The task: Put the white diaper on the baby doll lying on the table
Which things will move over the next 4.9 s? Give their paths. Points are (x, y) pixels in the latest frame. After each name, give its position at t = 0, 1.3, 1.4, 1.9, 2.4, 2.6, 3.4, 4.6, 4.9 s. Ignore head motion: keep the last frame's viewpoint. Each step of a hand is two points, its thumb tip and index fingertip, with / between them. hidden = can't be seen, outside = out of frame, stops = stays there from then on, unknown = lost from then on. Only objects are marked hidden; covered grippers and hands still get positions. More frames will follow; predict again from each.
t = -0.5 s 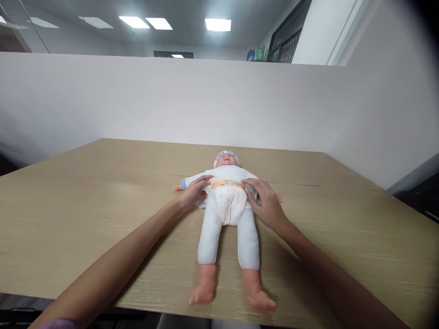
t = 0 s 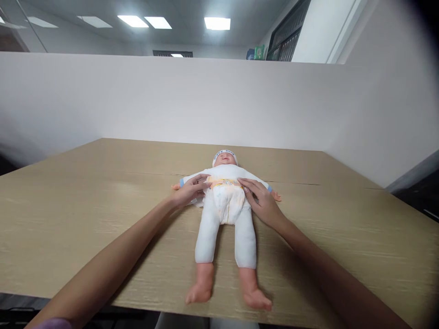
left hand: (211, 183)/(213, 179) (252, 197)/(248, 189) (252, 198)/(248, 188) (250, 198)/(247, 188) (244, 193)/(243, 175) (219, 185)/(217, 178) (196, 198)/(192, 197) (210, 180)/(214, 186) (208, 183)/(206, 175)
right hand: (246, 190)/(237, 181) (259, 202)/(267, 207) (260, 200)/(267, 207) (242, 185)/(248, 192) (248, 199)/(239, 185) (246, 203)/(238, 185) (205, 187)/(214, 187) (213, 182)/(221, 187) (215, 178)/(223, 185)

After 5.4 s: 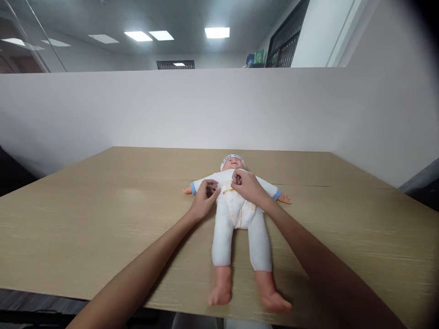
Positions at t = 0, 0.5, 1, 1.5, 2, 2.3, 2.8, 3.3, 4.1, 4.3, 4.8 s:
left hand: (221, 189)/(218, 185) (233, 217)/(231, 225) (239, 225)/(225, 226) (235, 223)/(225, 227) (233, 223)/(227, 227) (233, 221)/(225, 216) (232, 223)/(225, 216) (235, 220)/(230, 217) (234, 213)/(229, 220) (235, 215)/(229, 222) (232, 212)/(229, 217)
right hand: (235, 184)/(237, 184) (248, 198)/(253, 203) (252, 226)/(248, 225) (247, 240)/(240, 223) (249, 239)/(243, 228) (245, 227)/(251, 218) (250, 230)/(251, 224) (250, 222)/(252, 218) (249, 221)/(247, 218) (248, 222)/(247, 220) (251, 217)/(251, 218)

